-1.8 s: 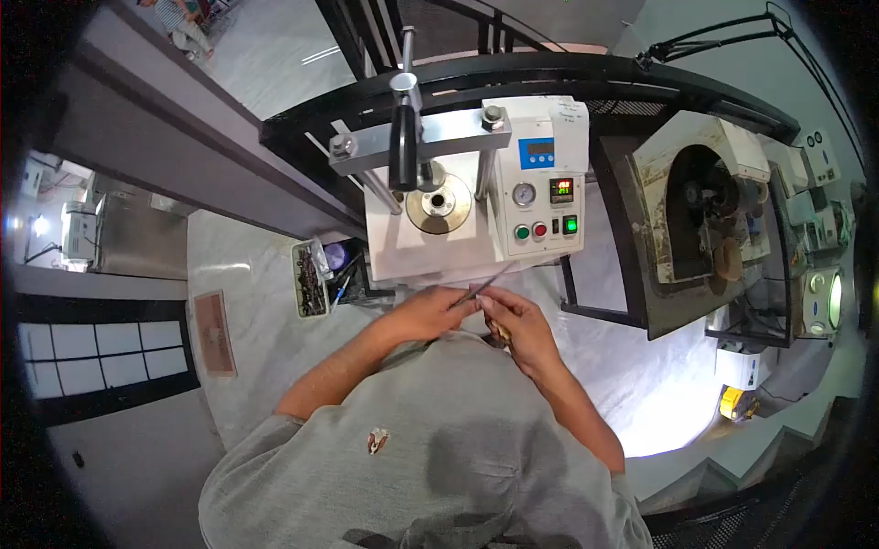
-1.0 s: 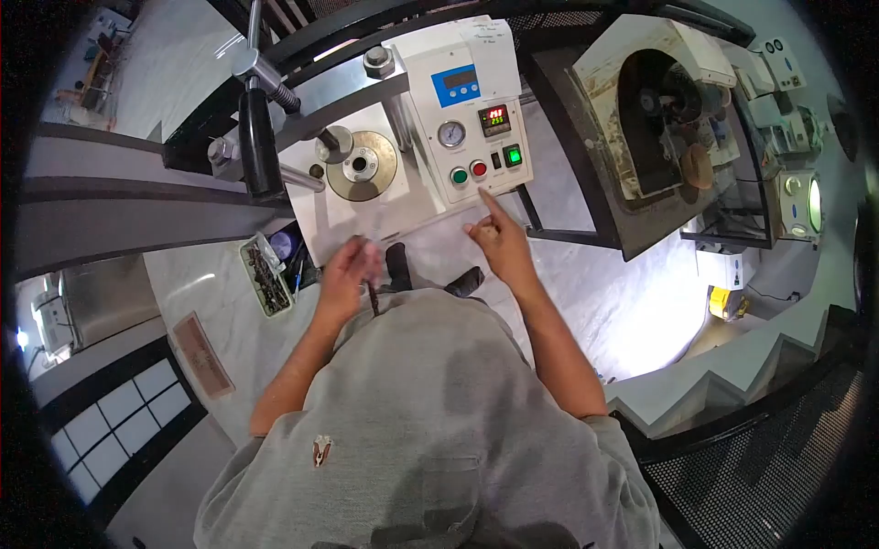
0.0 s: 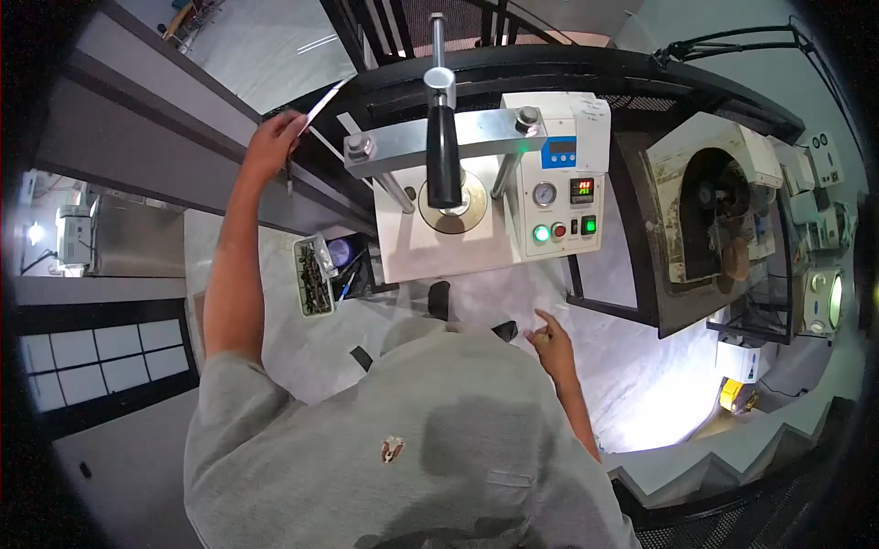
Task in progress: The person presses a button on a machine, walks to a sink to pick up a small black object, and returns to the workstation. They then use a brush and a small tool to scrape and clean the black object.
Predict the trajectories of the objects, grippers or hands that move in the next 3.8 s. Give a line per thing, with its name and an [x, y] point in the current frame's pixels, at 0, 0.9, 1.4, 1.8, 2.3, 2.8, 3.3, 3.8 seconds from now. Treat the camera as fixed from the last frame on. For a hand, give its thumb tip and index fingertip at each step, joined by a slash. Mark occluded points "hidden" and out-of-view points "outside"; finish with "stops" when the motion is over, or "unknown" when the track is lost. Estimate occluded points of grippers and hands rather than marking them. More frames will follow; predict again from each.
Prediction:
flat silver metal tool: [321, 106] [350, 72] [337, 74] stops
dark-handled small knife: [290, 167] hidden hidden [292, 107] [342, 84] hidden hidden hidden
left hand: [304, 112]/[306, 119] [344, 87]/[344, 83] [336, 74]/[335, 65] [306, 55]/[306, 74] [348, 91]/[343, 78] [342, 88]/[342, 80] [341, 85]/[348, 75] [347, 80]/[351, 65]
right hand: [527, 331]/[538, 307] [503, 349]/[503, 351] [497, 345]/[496, 345] [497, 343]/[497, 346] [493, 349]/[492, 350] stops

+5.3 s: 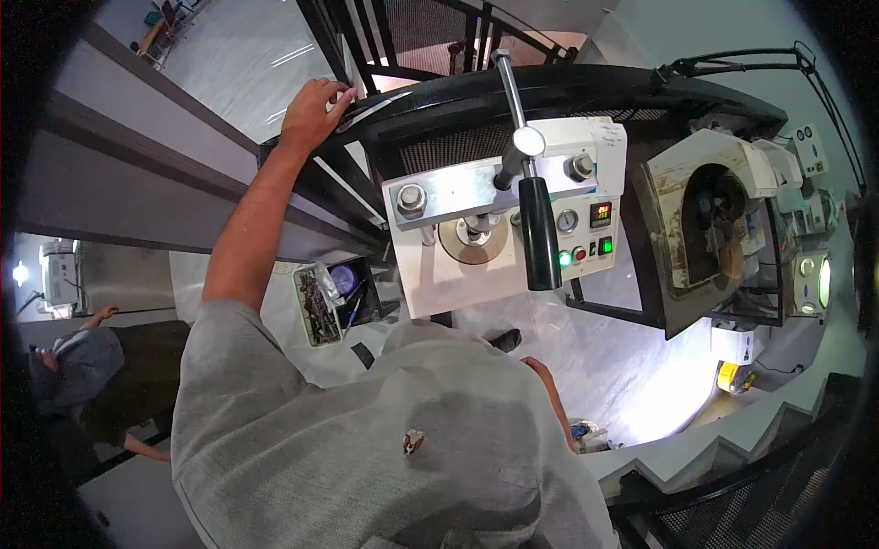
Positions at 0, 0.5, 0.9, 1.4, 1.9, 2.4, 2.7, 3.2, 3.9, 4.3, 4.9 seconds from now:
small silver cylinder: hidden [385, 63] [432, 79] [432, 84] stops
piece of yellowish food: hidden hidden hidden hidden [542, 391] [544, 435] [579, 546] outside hidden hidden hidden
thin white stick: hidden hidden hidden hidden [279, 128] [330, 352] [390, 387] [368, 409] [308, 316] [283, 266] hidden
left hand: [353, 89]/[343, 87] [404, 69]/[407, 61] [446, 88]/[439, 69] [439, 94]/[434, 64] [312, 121]/[293, 102] [336, 337]/[330, 327] [391, 385]/[386, 377] [371, 403]/[372, 396] [263, 299]/[265, 292] [283, 265]/[287, 258] [316, 138]/[315, 128]

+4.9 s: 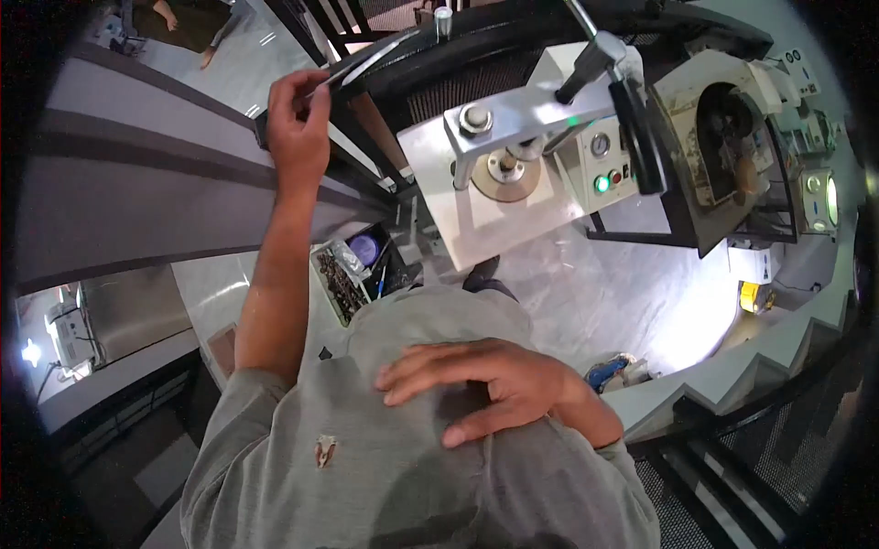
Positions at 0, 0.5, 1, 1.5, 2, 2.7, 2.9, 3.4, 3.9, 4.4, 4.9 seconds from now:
flat silver metal tool: [374, 59] [374, 59] [374, 59] [374, 59] [374, 59] [270, 156] [348, 216] [470, 305] [544, 395] [560, 357] [554, 390]
thin white stick: hidden hidden hidden hidden hidden hidden hidden [374, 325] [357, 331] [391, 393] hidden
left hand: [328, 84]/[325, 74] [377, 60]/[361, 50] [371, 65]/[355, 60] [372, 74]/[365, 58] [357, 69]/[356, 58] [286, 183]/[288, 174] [376, 292]/[375, 281] [378, 323]/[374, 320] [357, 322]/[359, 322] [390, 380]/[388, 379] [408, 386]/[406, 383]
right hand: [473, 446]/[414, 405] [542, 347]/[500, 297] [560, 326]/[520, 282] [553, 338]/[516, 295] [542, 344]/[506, 302] [492, 343]/[462, 310] [400, 298]/[395, 291] [455, 317]/[451, 318] [535, 394]/[536, 399] [555, 366]/[547, 364] [552, 392]/[546, 392]

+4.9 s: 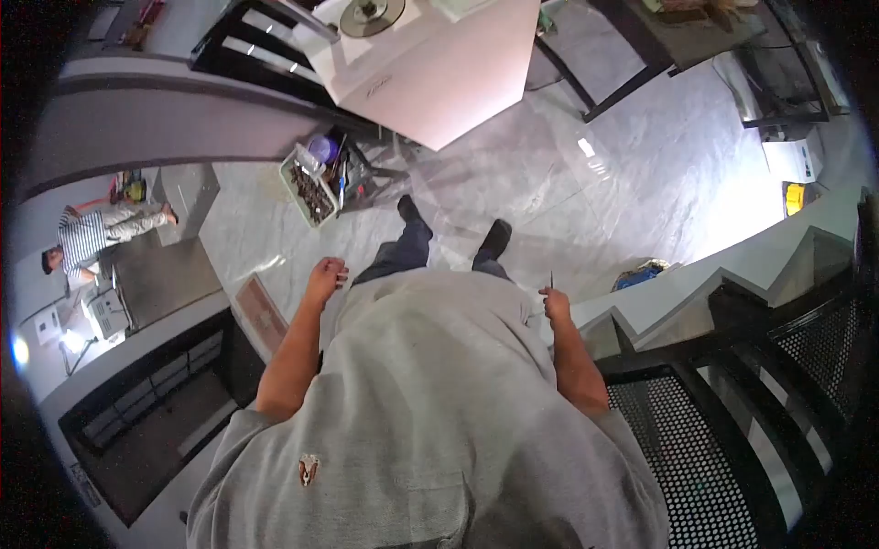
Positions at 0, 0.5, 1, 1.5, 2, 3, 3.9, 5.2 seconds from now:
flat silver metal tool: [551, 284] [564, 260] [559, 248] [547, 246] [527, 235] outside [377, 7] hidden
left hand: [341, 258]/[343, 259] [354, 262]/[356, 263] [354, 274]/[355, 276] [351, 281]/[352, 282] [117, 304]/[107, 282] unknown
right hand: [546, 284]/[539, 286] [559, 265]/[555, 267] [556, 254]/[551, 257] [545, 252]/[543, 253] [523, 240]/[523, 240] [399, 1]/outside [388, 8]/outside outside

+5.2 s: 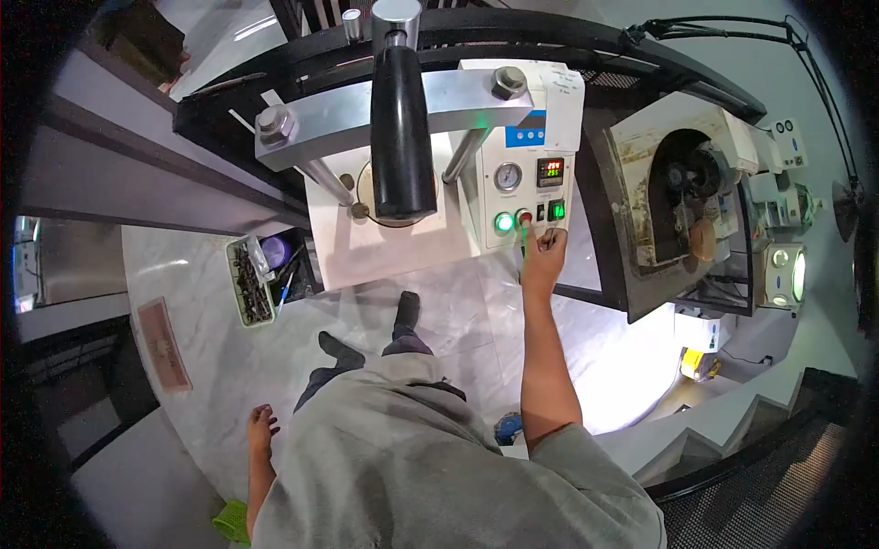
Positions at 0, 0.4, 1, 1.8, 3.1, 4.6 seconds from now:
flat silver metal tool: hidden hidden [296, 323] [315, 256] [226, 85] [226, 85]
dark-handled small knife: [228, 85] hidden hidden [195, 91] [137, 269] [408, 191]
left hand: [268, 407]/[270, 404] [268, 393]/[269, 390] [253, 412]/[256, 411] [222, 99]/[229, 76] [127, 268]/[143, 253] [265, 277]/[266, 300]
right hand: [526, 221]/[543, 235] [526, 218]/[543, 228] [291, 317]/[295, 324] [300, 268]/[306, 254] [172, 132]/[174, 107] [417, 188]/[421, 179]

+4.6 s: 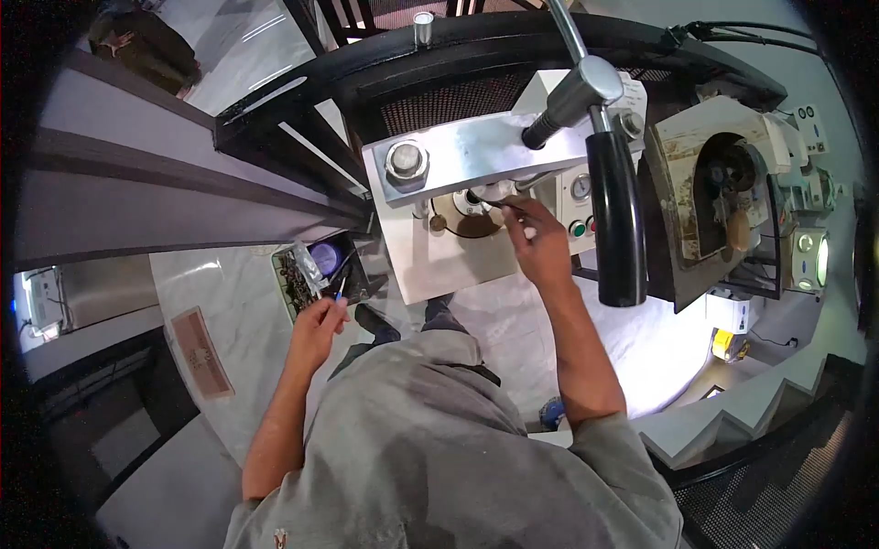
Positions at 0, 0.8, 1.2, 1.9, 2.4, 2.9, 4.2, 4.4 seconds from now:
dark-handled small knife: [497, 207] [516, 206] [494, 206] [492, 205] [512, 209] [494, 218] hidden hidden
left hand: [342, 298]/[343, 320] [303, 340]/[308, 349] [305, 349]/[311, 357] [284, 366]/[290, 372] [264, 373]/[270, 377] [270, 383]/[275, 389] [301, 370]/[308, 376] [307, 384]/[314, 388]
right hand: [509, 206]/[509, 195] [536, 206]/[521, 204] [517, 204]/[506, 203] [491, 216]/[498, 210] [503, 222]/[511, 215] [507, 216]/[507, 213] [487, 202]/[494, 191] [529, 197]/[527, 211]

